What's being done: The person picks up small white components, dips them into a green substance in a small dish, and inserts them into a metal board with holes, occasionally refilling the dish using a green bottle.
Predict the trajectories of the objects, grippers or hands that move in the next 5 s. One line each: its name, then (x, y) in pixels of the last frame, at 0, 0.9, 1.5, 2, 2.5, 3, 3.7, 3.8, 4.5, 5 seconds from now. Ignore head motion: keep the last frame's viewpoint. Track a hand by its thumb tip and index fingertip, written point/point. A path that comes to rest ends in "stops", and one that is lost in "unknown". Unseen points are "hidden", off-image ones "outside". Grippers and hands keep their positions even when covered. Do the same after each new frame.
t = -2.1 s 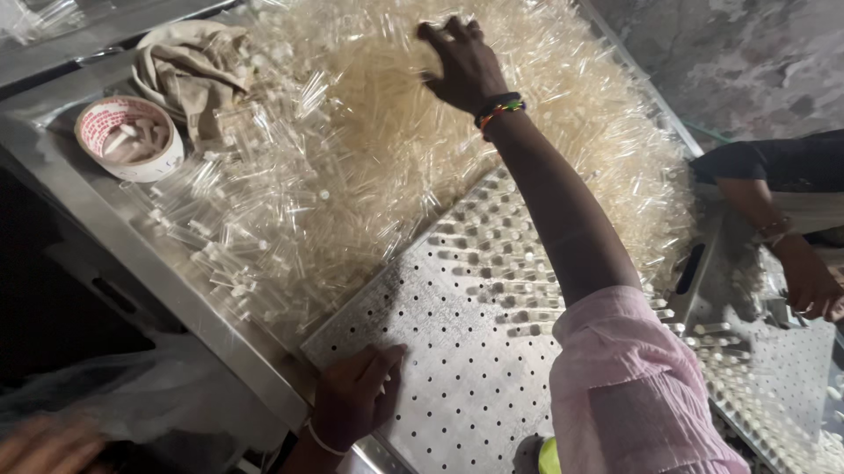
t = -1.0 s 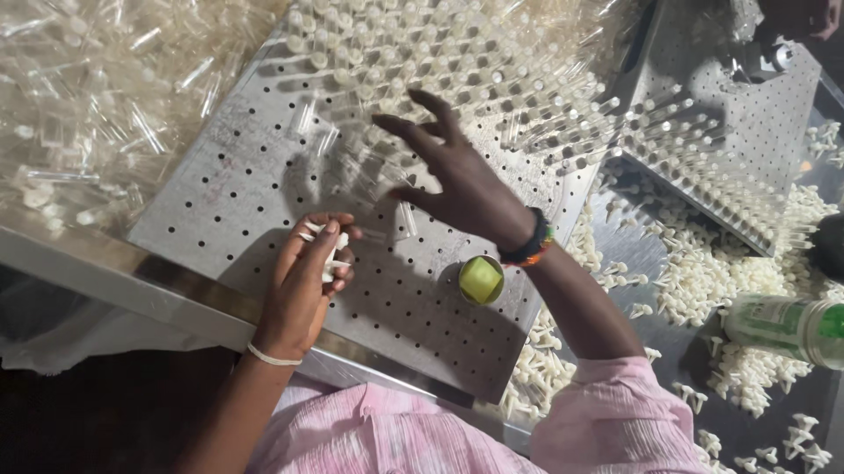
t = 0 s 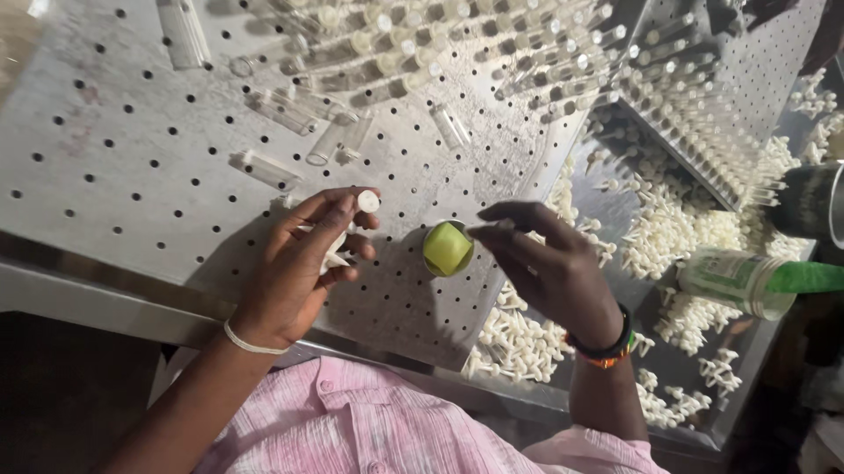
clear plastic tube: (494, 229) (451, 275) (506, 57) hidden hidden hidden hidden hidden hidden hidden
clear plastic tube: (451, 126) (451, 126) (451, 126) (451, 126) (479, 242) (480, 248) (499, 71) (491, 61) hidden hidden
clear plastic tube: hidden hidden hidden hidden hidden hidden hidden hidden (511, 92) (472, 250)
handful of white plastic pins: (332, 250) (356, 289) (344, 265) (354, 262) (353, 266) (360, 275) (353, 271) (348, 274) (350, 280) (370, 284)
left hand: (342, 210)/(363, 205) (404, 283)/(418, 274) (361, 253)/(371, 238) (368, 254)/(385, 256) (389, 261)/(395, 256) (395, 278)/(408, 262) (349, 242)/(367, 235) (348, 246)/(366, 236) (360, 257)/(369, 229) (381, 246)/(405, 249)
right hand: (484, 245)/(476, 231) (466, 284)/(473, 265) (509, 65)/(505, 52) (508, 37)/(520, 26) (477, 257)/(484, 230) (480, 259)/(491, 243) (511, 80)/(509, 70) (498, 55)/(497, 48) (538, 102)/(522, 90) (466, 270)/(470, 238)

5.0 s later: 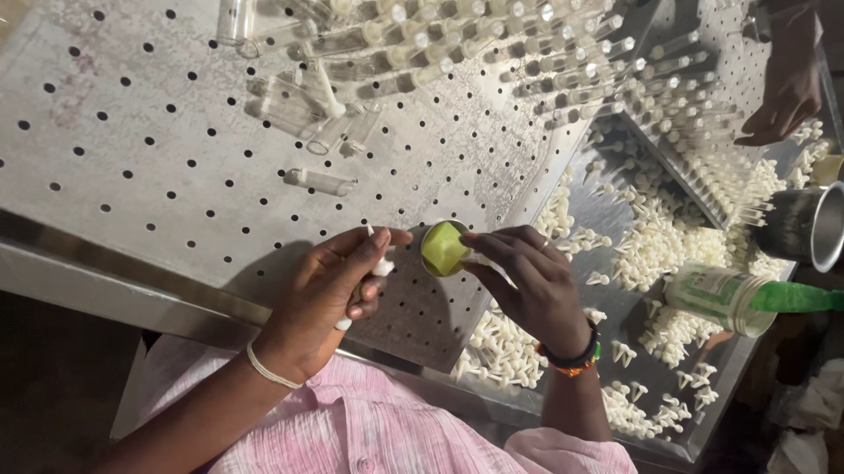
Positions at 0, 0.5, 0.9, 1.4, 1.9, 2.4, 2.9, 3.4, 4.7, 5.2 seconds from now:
clear plastic tube: (472, 250) (451, 263) (442, 251) (446, 185) (552, 28) hidden hidden hidden hidden hidden
clear plastic tube: (363, 129) (363, 129) (363, 129) (363, 129) (372, 134) (382, 139) (461, 249) (455, 260) hidden hidden
clear plastic tube: (322, 182) (322, 182) (322, 182) (322, 182) (322, 182) (322, 182) (322, 182) (322, 182) (362, 201) (462, 252)
handful of white plastic pins: (367, 279) (354, 273) (347, 261) (345, 225) (317, 210) (282, 191) (325, 255) (352, 267) (345, 287) (354, 269)
left hand: (380, 241)/(404, 245) (397, 266)/(413, 256) (400, 253)/(412, 246) (406, 215)/(400, 176) (371, 97)/(352, 68) (350, 174)/(347, 180) (378, 239)/(396, 230) (402, 267)/(419, 257) (388, 277)/(383, 295) (399, 267)/(412, 253)
right hand: (465, 270)/(471, 238) (459, 271)/(471, 260) (447, 262)/(458, 243) (476, 194)/(467, 172) (553, 25)/(558, 19) (404, 145)/(395, 140) (463, 267)/(462, 240) (469, 265)/(469, 251) (372, 212)/(364, 192) (462, 269)/(460, 247)

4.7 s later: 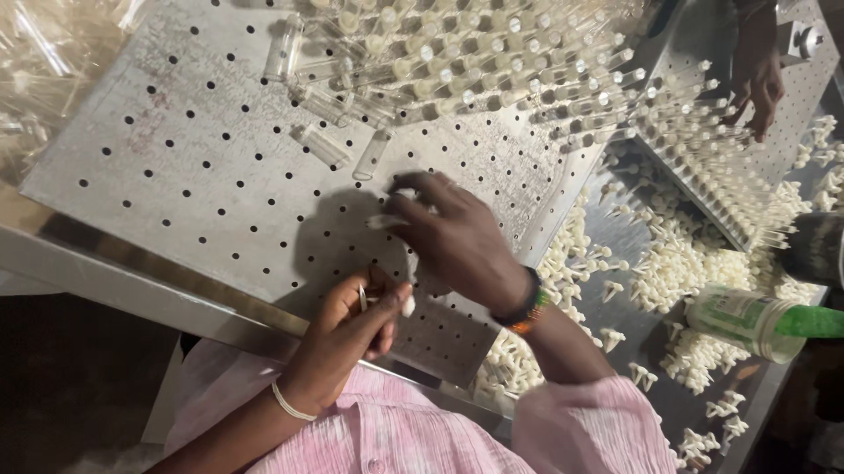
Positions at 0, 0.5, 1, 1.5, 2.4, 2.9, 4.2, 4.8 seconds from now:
clear plastic tube: (389, 219) (478, 272) (456, 282) (484, 116) hidden hidden hidden hidden
clear plastic tube: (372, 154) (372, 154) (372, 154) (372, 154) (466, 268) (447, 273) (524, 138) hidden
handful of white plastic pins: (363, 299) (372, 282) (368, 289) (364, 269) hidden hidden hidden hidden
left hand: (405, 292)/(399, 309) (416, 282)/(429, 269) (418, 292)/(430, 278) (372, 266)/(393, 248) (392, 270)/(406, 249) (403, 279)/(417, 272) (498, 405)/(509, 395) (550, 373)/(549, 364)
right hand: (393, 228)/(387, 209) (476, 287)/(476, 266) (453, 293)/(465, 279) (481, 115)/(492, 104) (467, 286)/(471, 265) (459, 290)/(457, 271) (517, 133)/(524, 132) (400, 171)/(401, 151)

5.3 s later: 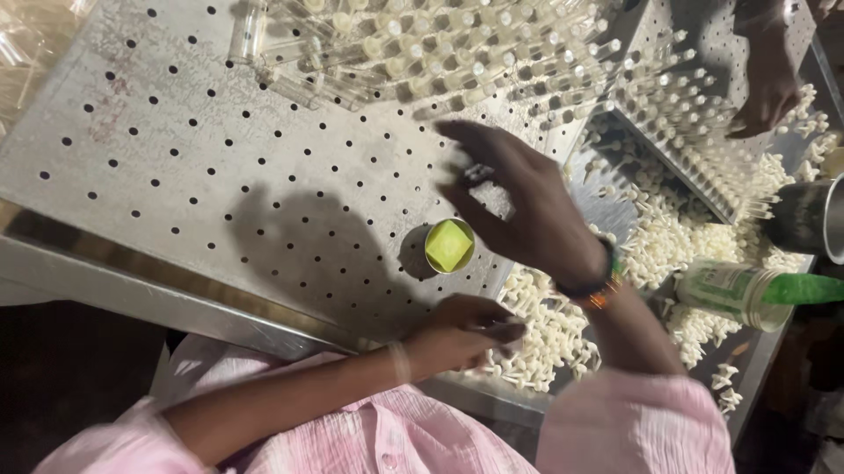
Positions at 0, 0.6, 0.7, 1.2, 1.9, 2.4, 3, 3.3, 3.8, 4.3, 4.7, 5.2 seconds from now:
clear plastic tube: (472, 174) (478, 255) (482, 260) (449, 268) (465, 118) hidden hidden hidden hidden hidden hidden hidden
clear plastic tube: hidden hidden hidden hidden hidden hidden (417, 154) (469, 251) (462, 269) (451, 260) (468, 204) hidden
handful of white plastic pins: hidden (361, 277) (366, 279) (366, 285) (366, 280) (337, 273) (349, 294) (355, 305) (355, 295) (354, 285) (353, 277) (334, 264)
left hand: (520, 332)/(520, 331) (401, 271)/(415, 256) (407, 274)/(419, 261) (401, 287)/(422, 262) (378, 261)/(387, 226) (385, 269)/(392, 246) (374, 260)/(381, 238) (381, 255)/(405, 237) (408, 276)/(424, 266) (408, 274)/(419, 260) (396, 260)/(401, 225) (368, 253)/(365, 242)
right hand: (440, 186)/(441, 132) (475, 268)/(473, 245) (485, 268)/(492, 247) (457, 276)/(458, 260) (469, 118)/(474, 109) (450, 102)/(450, 87) (424, 177)/(419, 126) (474, 262)/(468, 236) (481, 271)/(482, 258) (457, 262)/(448, 245) (487, 205)/(482, 191) (550, 163)/(559, 140)

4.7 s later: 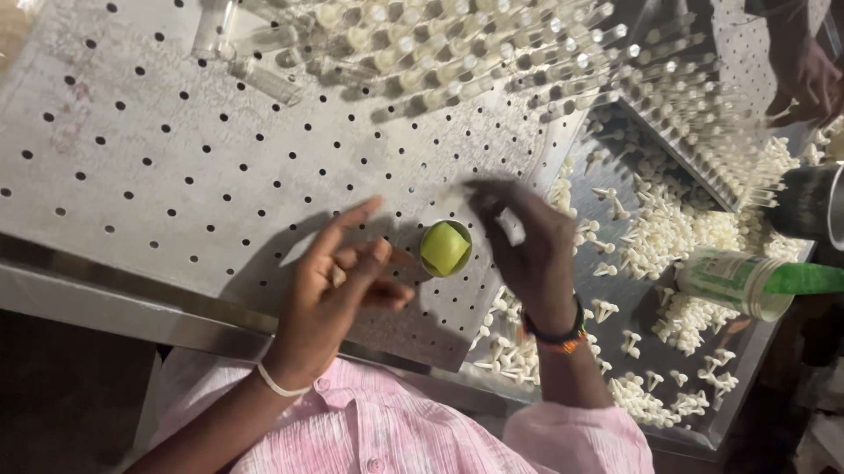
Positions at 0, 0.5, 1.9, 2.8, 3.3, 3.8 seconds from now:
green plastic bottle: (804, 278) (804, 278) (763, 330) (498, 297) (505, 295) (511, 294)
handful of white plastic pins: (338, 275) (321, 260) (297, 245) (256, 176) stops
left hand: (383, 257)/(388, 220) (357, 247)/(353, 236) (348, 217)/(346, 213) (307, 140)/(300, 144) stops
right hand: (478, 199)/(472, 184) (545, 153)/(555, 128) (752, 345)/(773, 294) (490, 332)/(523, 278) (512, 329)/(542, 277) (524, 328)/(549, 275)

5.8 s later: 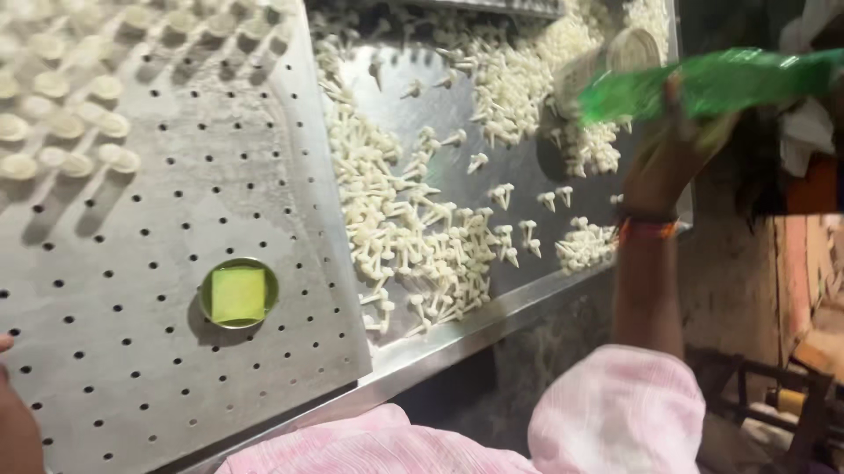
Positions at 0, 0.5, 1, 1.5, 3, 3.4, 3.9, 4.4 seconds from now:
green plastic bottle: (705, 86) (688, 53) hidden hidden hidden hidden hidden hidden
right hand: (671, 99)/(731, 81) (659, 24)/(719, 11) outside outside outside (236, 250)/(236, 238) (284, 410)/(270, 406) (334, 421)/(325, 389)

